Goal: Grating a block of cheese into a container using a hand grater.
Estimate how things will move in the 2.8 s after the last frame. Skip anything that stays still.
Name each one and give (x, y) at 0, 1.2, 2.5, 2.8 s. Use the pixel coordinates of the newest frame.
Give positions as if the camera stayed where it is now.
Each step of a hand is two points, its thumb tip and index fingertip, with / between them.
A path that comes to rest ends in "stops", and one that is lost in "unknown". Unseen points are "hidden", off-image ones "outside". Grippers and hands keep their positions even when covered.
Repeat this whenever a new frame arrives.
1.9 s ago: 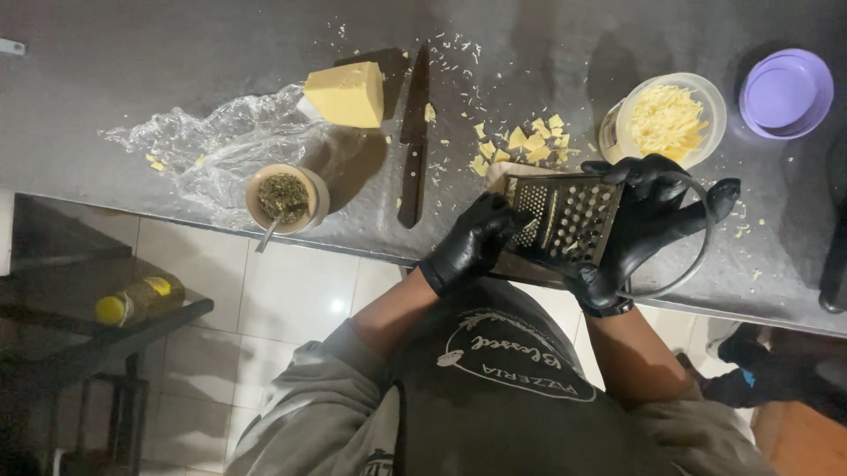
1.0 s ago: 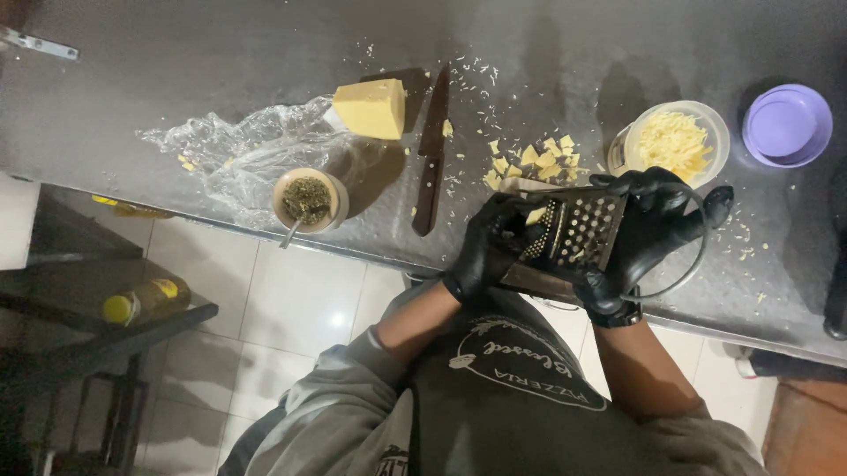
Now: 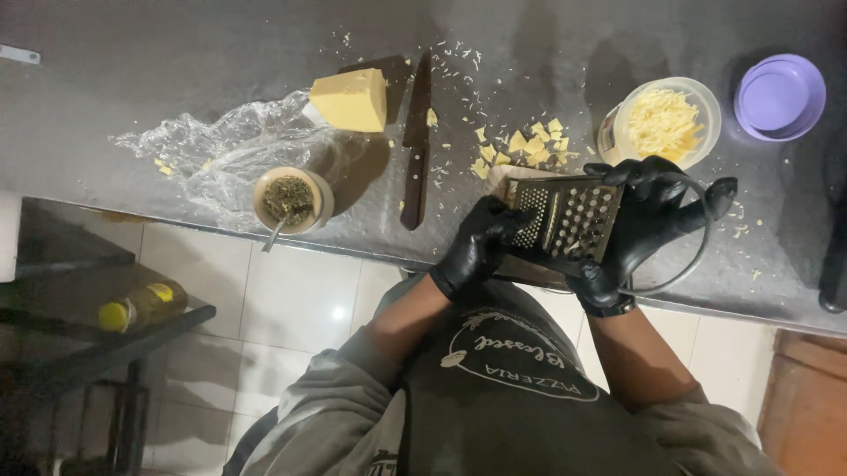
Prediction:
metal hand grater: (578, 219) (562, 223) (591, 259) (591, 259)
wooden-handled kitchen knife: (417, 141) (417, 141) (573, 193) (680, 367)
small piece of cheese: hidden (515, 212) (536, 239) (536, 239)
left hand: (515, 230)/(533, 214) (503, 218)/(510, 203) (495, 235)/(501, 224) (544, 330)/(591, 302)
right hand: (589, 223)/(718, 186) (635, 215)/(669, 157) (679, 297)/(761, 281) (700, 397)/(710, 370)

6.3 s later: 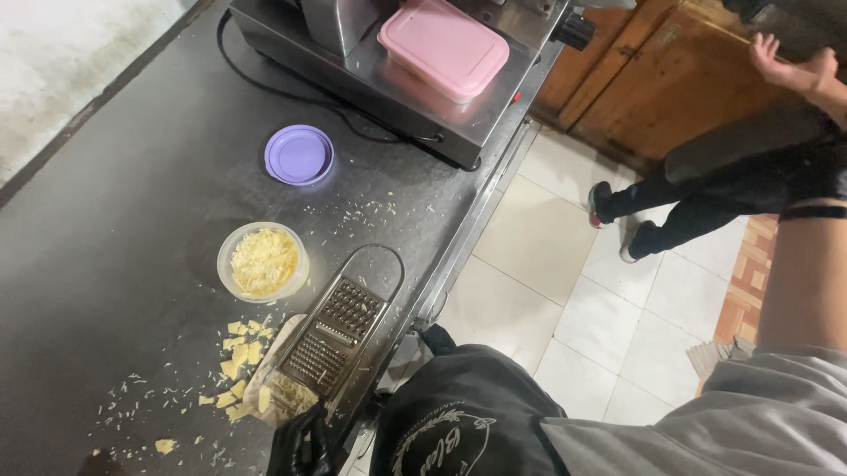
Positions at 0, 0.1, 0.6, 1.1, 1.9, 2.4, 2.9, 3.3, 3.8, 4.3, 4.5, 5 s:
metal hand grater: (341, 324) (341, 324) (341, 324) (341, 324) (320, 303) outside outside outside outside outside outside outside
small piece of cheese: (265, 398) (265, 398) (273, 393) (281, 388) (248, 371) (248, 372) (250, 378) (271, 372) (290, 374) (269, 369) (277, 365) (269, 363)

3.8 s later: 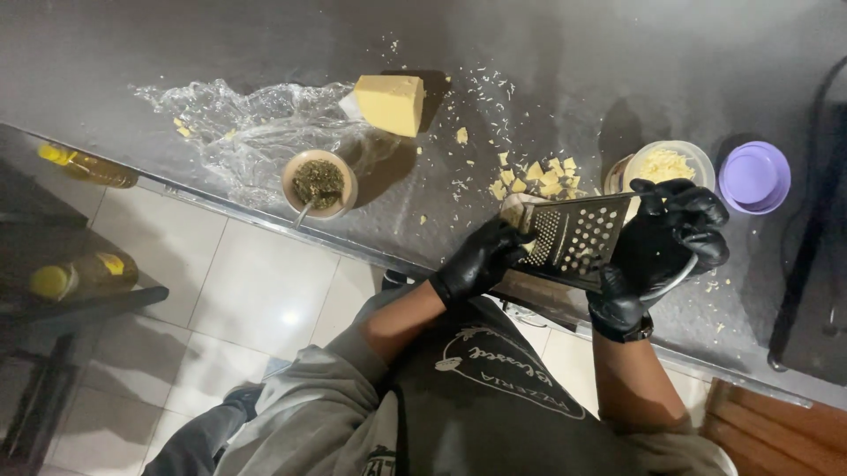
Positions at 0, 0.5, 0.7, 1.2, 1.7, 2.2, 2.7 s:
metal hand grater: (580, 238) (597, 233) (609, 232) (599, 232) (583, 236) (573, 238) (518, 226)
small piece of cheese: (528, 245) (535, 227) (546, 237) (551, 231) (536, 249) hidden hidden
left hand: (523, 251)/(532, 237) (524, 232)/(532, 220) (520, 232)/(536, 225) (530, 241)/(538, 238) (507, 231)/(521, 229) (492, 245)/(498, 243) (490, 257)/(513, 227)
right hand: (596, 264)/(682, 234) (594, 264)/(681, 236) (601, 268)/(687, 240) (637, 250)/(683, 239) (700, 256)/(690, 236) (704, 246)/(690, 240) (727, 267)/(719, 237)

